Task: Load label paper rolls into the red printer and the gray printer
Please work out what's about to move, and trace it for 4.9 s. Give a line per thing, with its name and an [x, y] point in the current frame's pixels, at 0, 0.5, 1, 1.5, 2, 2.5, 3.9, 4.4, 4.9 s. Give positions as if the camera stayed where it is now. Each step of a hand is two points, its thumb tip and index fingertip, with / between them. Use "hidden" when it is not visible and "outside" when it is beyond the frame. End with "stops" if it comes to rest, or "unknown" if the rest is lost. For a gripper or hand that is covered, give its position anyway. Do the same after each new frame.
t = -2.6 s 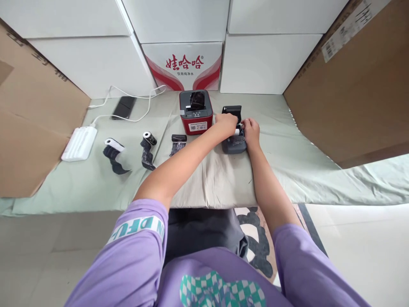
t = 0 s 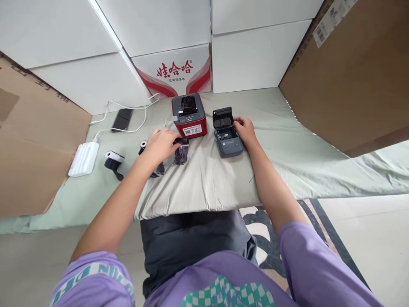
small black label roll: [181, 146] [233, 128] [229, 133] [229, 132] [229, 132] hidden hidden hidden hidden
left hand: [180, 144]/[183, 140] [228, 129]/[227, 128] [224, 133]/[221, 129] [225, 128]/[222, 124] [224, 132]/[225, 127] [220, 136]/[230, 134] [222, 138]/[219, 122] stops
right hand: [233, 123]/[231, 122] [236, 120]/[235, 119] [235, 121]/[233, 121] [232, 121]/[230, 122] [233, 121]/[231, 121] [232, 119]/[231, 121] [233, 125]/[227, 122] [232, 132]/[227, 124] [230, 126]/[229, 122]

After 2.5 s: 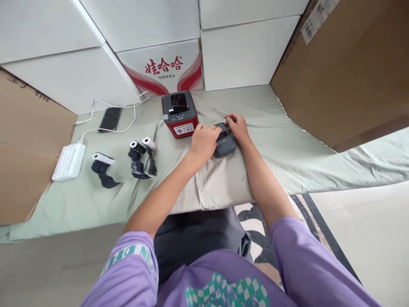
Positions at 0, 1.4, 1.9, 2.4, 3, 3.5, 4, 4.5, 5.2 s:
left hand: [212, 135]/[222, 133] [215, 137]/[211, 121] [215, 138]/[215, 120] [216, 136]/[214, 122] [216, 134]/[215, 122] [214, 132]/[215, 122] [216, 130]/[217, 123] [210, 133]/[214, 125] [213, 135]/[216, 129]
right hand: [225, 117]/[224, 120] [225, 124]/[220, 120] [224, 130]/[220, 122] [223, 125]/[221, 121] [223, 124]/[222, 121] [227, 118]/[229, 120] [192, 131]/[196, 134] [197, 131]/[200, 131] [195, 133]/[196, 133]

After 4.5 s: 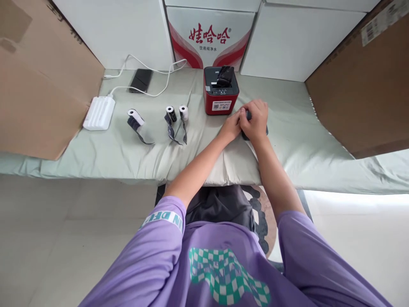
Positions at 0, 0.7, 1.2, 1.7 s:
left hand: [245, 116]/[249, 109] [245, 119]/[248, 114] [256, 126]/[252, 111] [243, 112]/[247, 106]
right hand: [238, 109]/[238, 111] [235, 111]/[234, 111] [197, 84]/[198, 83] [242, 59]/[241, 61]

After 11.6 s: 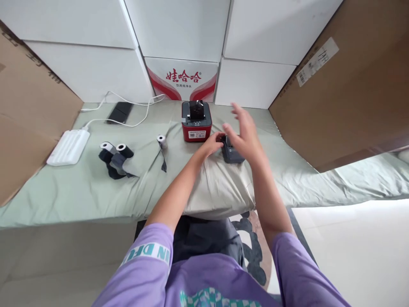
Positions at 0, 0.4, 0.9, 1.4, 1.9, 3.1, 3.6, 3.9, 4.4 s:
small black label roll: hidden hidden hidden hidden hidden hidden [230, 144] [232, 142] [238, 136]
left hand: [222, 145]/[228, 133] [222, 146]/[227, 135] [222, 146]/[226, 135] [220, 147]/[225, 134] [218, 151]/[222, 143] [217, 150]/[225, 143] [219, 139]/[225, 128] [225, 140]/[229, 138] [232, 137]/[229, 138]
right hand: [227, 131]/[228, 111] [250, 122]/[244, 126] [248, 123]/[241, 130] [246, 124]/[240, 130] [244, 126]/[239, 131] [243, 125]/[234, 132] [246, 125]/[238, 128] stops

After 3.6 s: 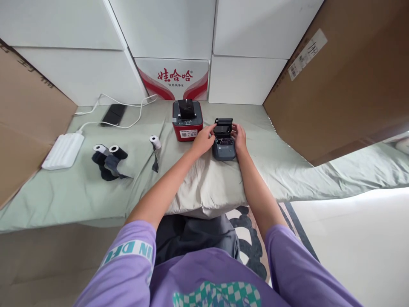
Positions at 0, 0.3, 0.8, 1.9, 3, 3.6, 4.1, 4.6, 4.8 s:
slim white label roll with dark tail: [155, 142] [155, 142] [155, 142] [155, 142] [229, 126] [223, 136] [223, 140] hidden hidden
small black label roll: [224, 141] [225, 139] [229, 132] [172, 162] stops
left hand: [212, 137]/[218, 125] [219, 138]/[223, 135] [224, 133]/[221, 135] [158, 143]/[157, 132] [218, 133]/[218, 128] [211, 144]/[215, 140] [211, 144]/[215, 139] [212, 144]/[215, 139] [214, 141]/[215, 139]
right hand: [238, 121]/[231, 125] [238, 121]/[232, 125] [238, 120]/[231, 126] [236, 122]/[231, 127] [226, 130]/[231, 126] [226, 140]/[224, 135] [229, 126]/[231, 124] [228, 126]/[227, 130] [226, 133]/[226, 132]

